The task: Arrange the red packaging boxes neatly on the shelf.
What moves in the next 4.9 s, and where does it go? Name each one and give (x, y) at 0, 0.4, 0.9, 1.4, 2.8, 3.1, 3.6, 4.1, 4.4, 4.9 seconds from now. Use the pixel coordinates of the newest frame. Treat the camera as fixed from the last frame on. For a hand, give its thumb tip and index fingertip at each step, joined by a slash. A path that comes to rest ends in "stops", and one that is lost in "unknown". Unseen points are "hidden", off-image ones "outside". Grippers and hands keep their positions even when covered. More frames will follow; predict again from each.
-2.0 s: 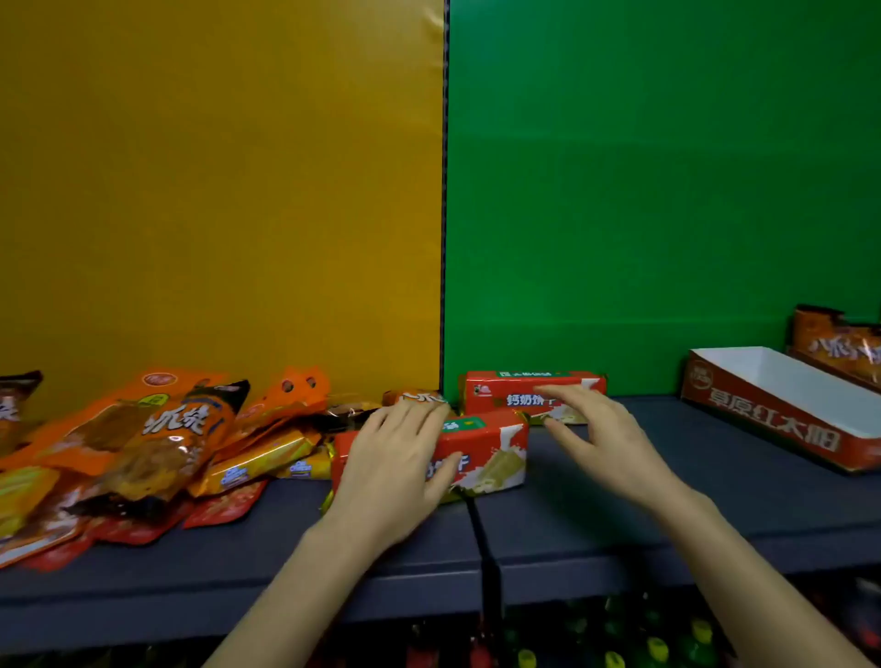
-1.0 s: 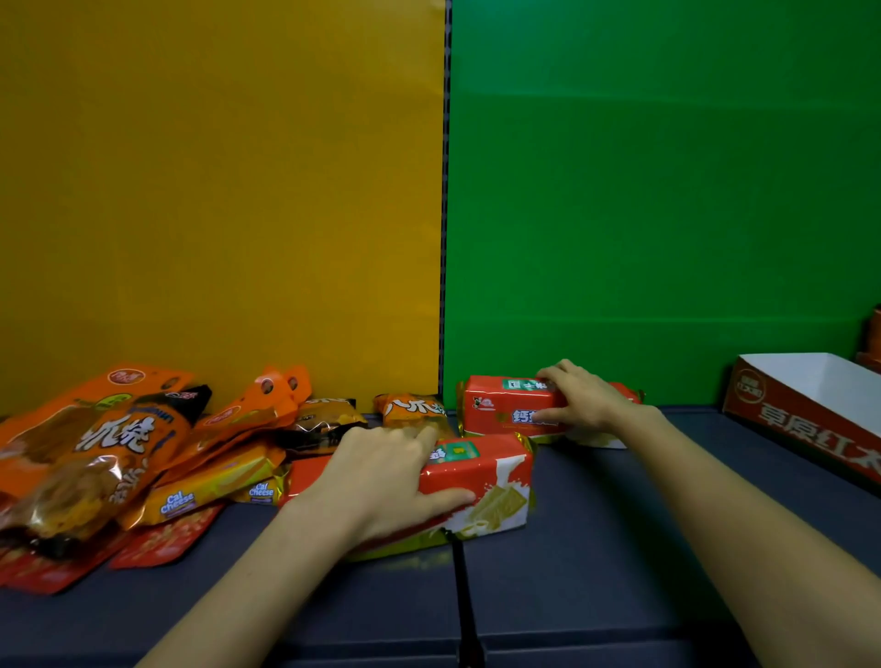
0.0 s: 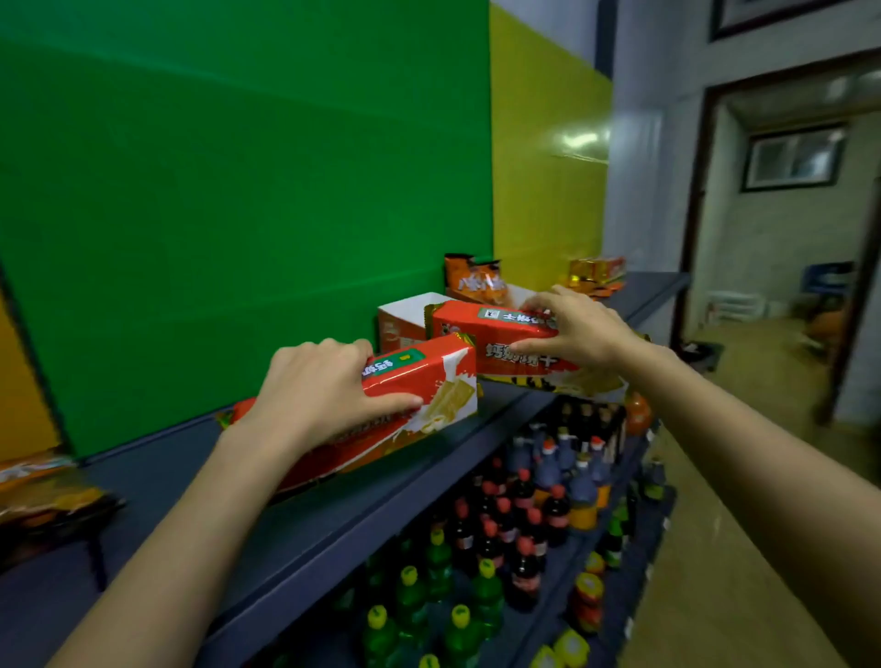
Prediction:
red biscuit box: (358, 410) (567, 349) (690, 315) (699, 280) (654, 263) (640, 265) (655, 251) (656, 251) (654, 251) (641, 253)
red biscuit box: (523, 348) (712, 319) (829, 302) (821, 273) (702, 240) (685, 253) (660, 266) (656, 268) (656, 266) (643, 268)
left hand: (425, 405)/(372, 361) (615, 350)/(562, 321) (726, 313)/(677, 292) (730, 279)/(692, 267) (656, 264)/(640, 259) (637, 258)/(625, 257) (630, 248)/(625, 252) (653, 255)/(623, 261) (656, 253)/(634, 254) (636, 252)/(619, 256)
right hand: (505, 344)/(517, 301) (694, 312)/(699, 280) (809, 292)/(819, 268) (802, 266)/(812, 248) (708, 238)/(693, 228) (694, 249)/(681, 242) (669, 262)/(655, 255) (679, 257)/(650, 243) (678, 255)/(642, 250) (659, 256)/(639, 252)

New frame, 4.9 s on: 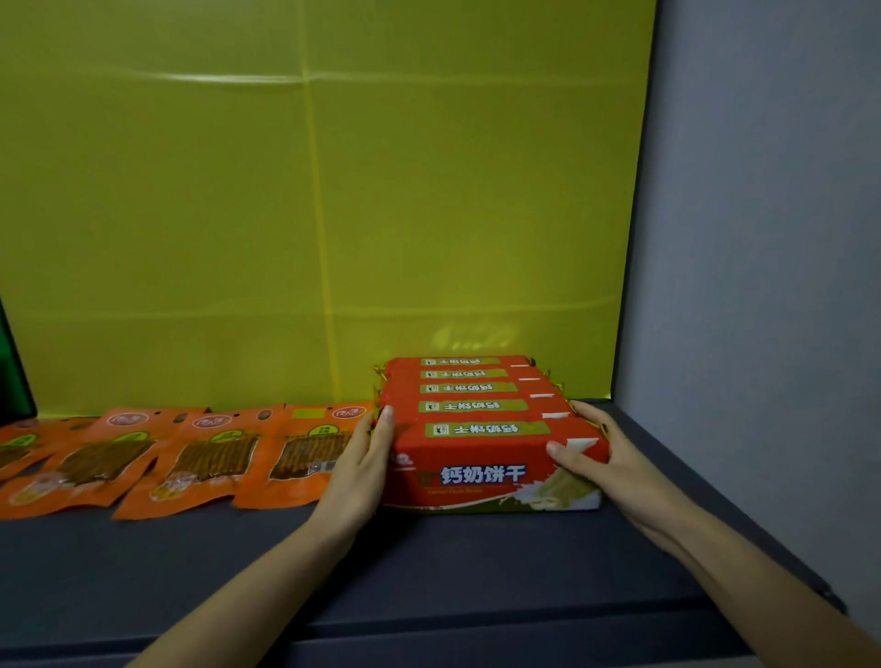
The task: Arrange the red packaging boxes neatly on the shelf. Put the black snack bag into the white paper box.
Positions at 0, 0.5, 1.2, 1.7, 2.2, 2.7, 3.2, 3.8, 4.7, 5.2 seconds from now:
left hand: (391, 404)/(393, 390) (383, 411)/(371, 397) outside unknown
right hand: (553, 449)/(559, 398) (571, 408)/(582, 381) outside unknown

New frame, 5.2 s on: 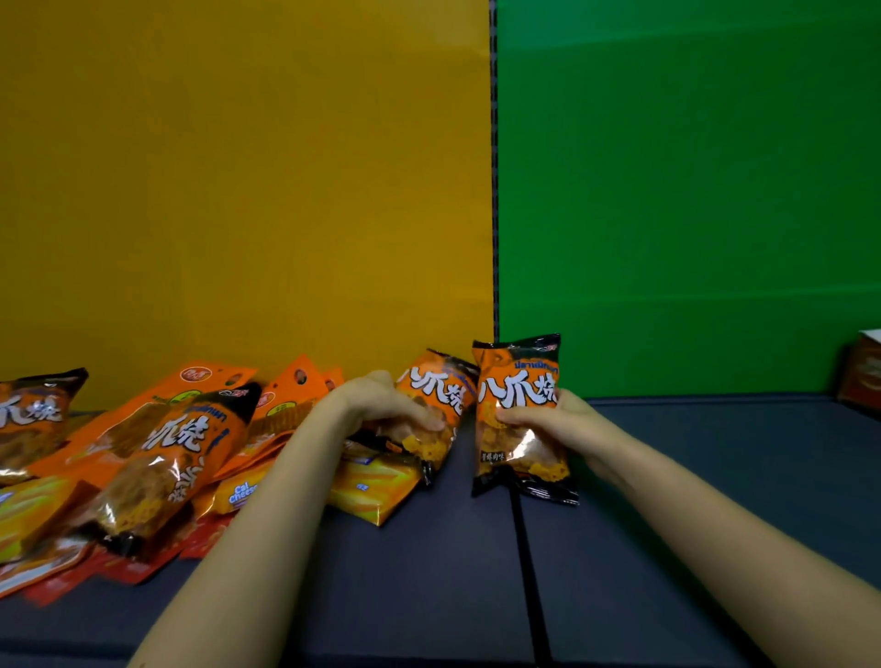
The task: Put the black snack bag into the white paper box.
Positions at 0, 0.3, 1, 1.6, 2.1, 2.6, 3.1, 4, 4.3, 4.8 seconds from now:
black and orange snack bag: (431, 410) (447, 394) outside outside outside outside outside outside outside outside
black and orange snack bag: (522, 417) (565, 402) outside outside outside outside outside outside outside outside
left hand: (445, 423)/(416, 412) (462, 400)/(443, 389) outside/(866, 368) outside outside outside outside outside outside outside
right hand: (497, 417)/(503, 403) (540, 393)/(549, 377) outside outside outside outside outside outside outside outside

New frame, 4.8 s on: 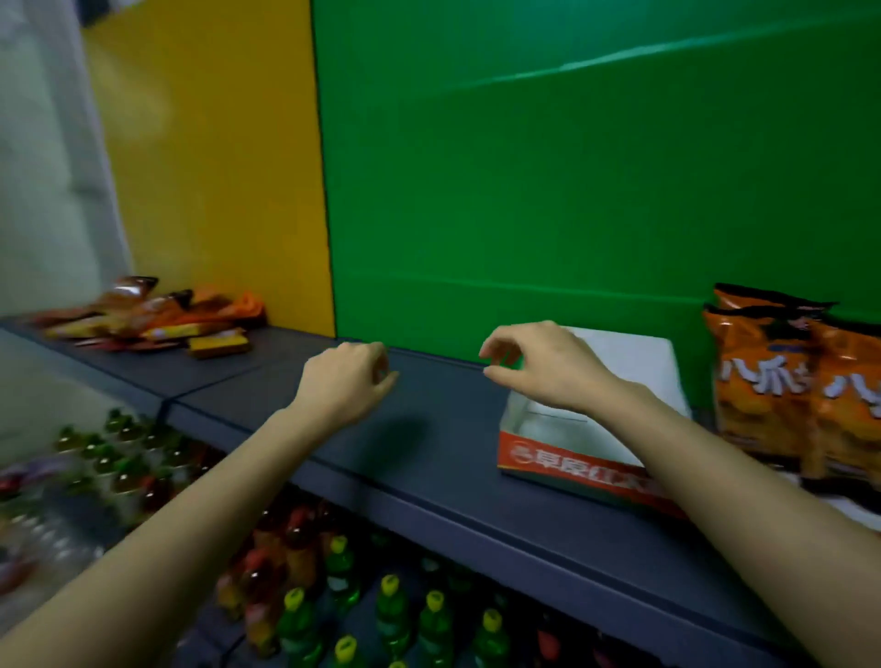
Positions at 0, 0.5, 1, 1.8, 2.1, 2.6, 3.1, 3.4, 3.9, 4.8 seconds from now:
black and orange snack bag: (127, 293) (127, 293) (127, 293) (127, 293) (127, 293) (122, 300) (102, 276) (118, 246) (209, 296) (470, 382)
black and orange snack bag: (158, 310) (158, 310) (158, 310) (158, 310) (153, 320) (170, 315) (192, 293) (219, 286) (275, 348) (705, 562)
left hand: (399, 363)/(384, 363) (76, 393)/(62, 389) (58, 356)/(53, 356) (126, 294)/(128, 297) (110, 285)/(113, 289) (112, 292)/(107, 296) (104, 270)/(108, 261) (114, 241)/(114, 230) (193, 286)/(209, 277) (455, 367)/(494, 348)
right hand: (482, 367)/(478, 358) (167, 383)/(177, 372) (138, 336)/(152, 332) (159, 298)/(190, 306) (115, 289)/(172, 304) (138, 290)/(168, 287) (149, 263)/(180, 274) (172, 253)/(199, 266) (206, 295)/(246, 315) (573, 434)/(653, 478)

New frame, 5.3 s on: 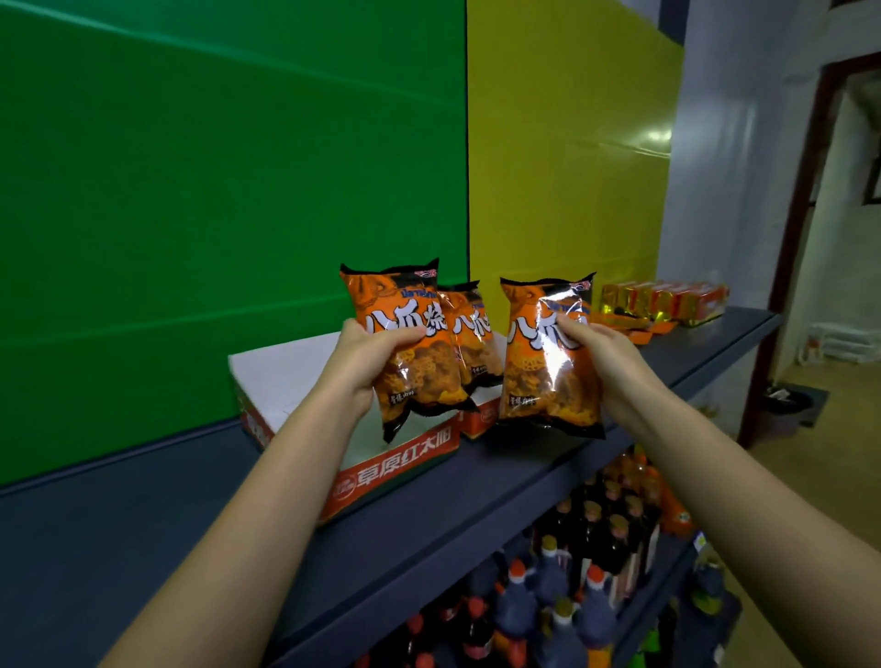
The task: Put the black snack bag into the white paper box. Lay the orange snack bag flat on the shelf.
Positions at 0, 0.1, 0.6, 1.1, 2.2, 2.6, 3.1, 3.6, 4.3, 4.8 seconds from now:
black and orange snack bag: (409, 344) (418, 337) (456, 313) (448, 355) (442, 344) stops
black and orange snack bag: (551, 355) (552, 340) (553, 290) (502, 312) (491, 337) stops
left hand: (429, 330)/(397, 318) (439, 322)/(410, 311) (480, 304)/(447, 294) (468, 347)/(422, 320) (389, 335)/(369, 331) (84, 508)/(17, 516) unknown
right hand: (551, 316)/(551, 325) (552, 305)/(548, 315) (553, 263)/(541, 271) (504, 291)/(491, 293) (467, 323)/(447, 302) (262, 446)/(217, 420) unknown

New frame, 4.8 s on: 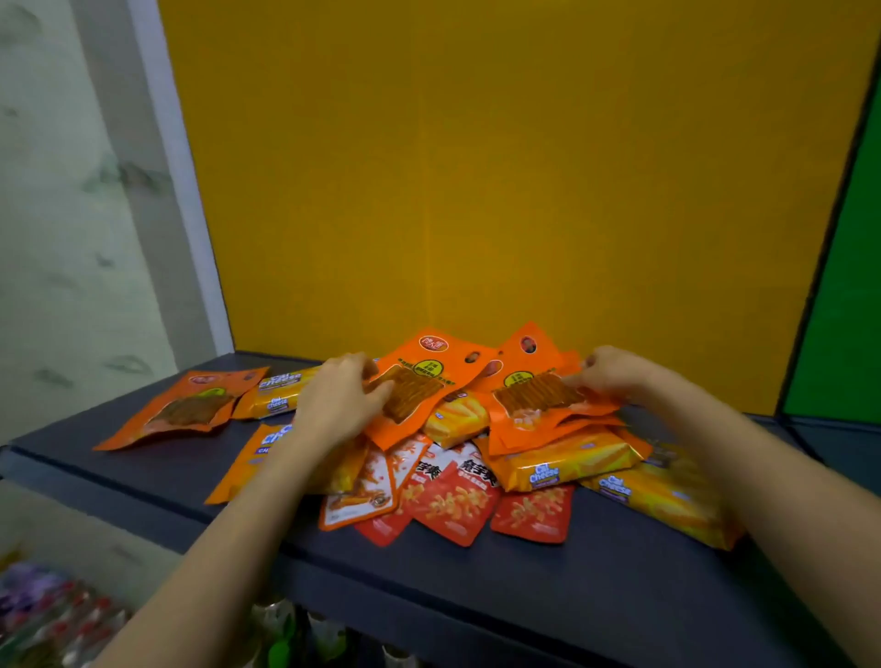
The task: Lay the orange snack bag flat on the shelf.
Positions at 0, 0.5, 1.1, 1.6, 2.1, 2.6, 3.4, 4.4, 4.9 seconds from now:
flat orange snack pouch: (413, 386) (414, 392) (446, 339) (861, 412) outside hidden hidden hidden hidden
flat orange snack pouch: (537, 390) (572, 364) (645, 367) outside hidden hidden hidden hidden hidden
left hand: (391, 377)/(371, 372) (402, 377)/(380, 372) (418, 310)/(416, 309) (841, 366)/(856, 369) outside unknown
right hand: (559, 380)/(585, 389) (616, 347)/(624, 351) (703, 368)/(699, 363) outside unknown

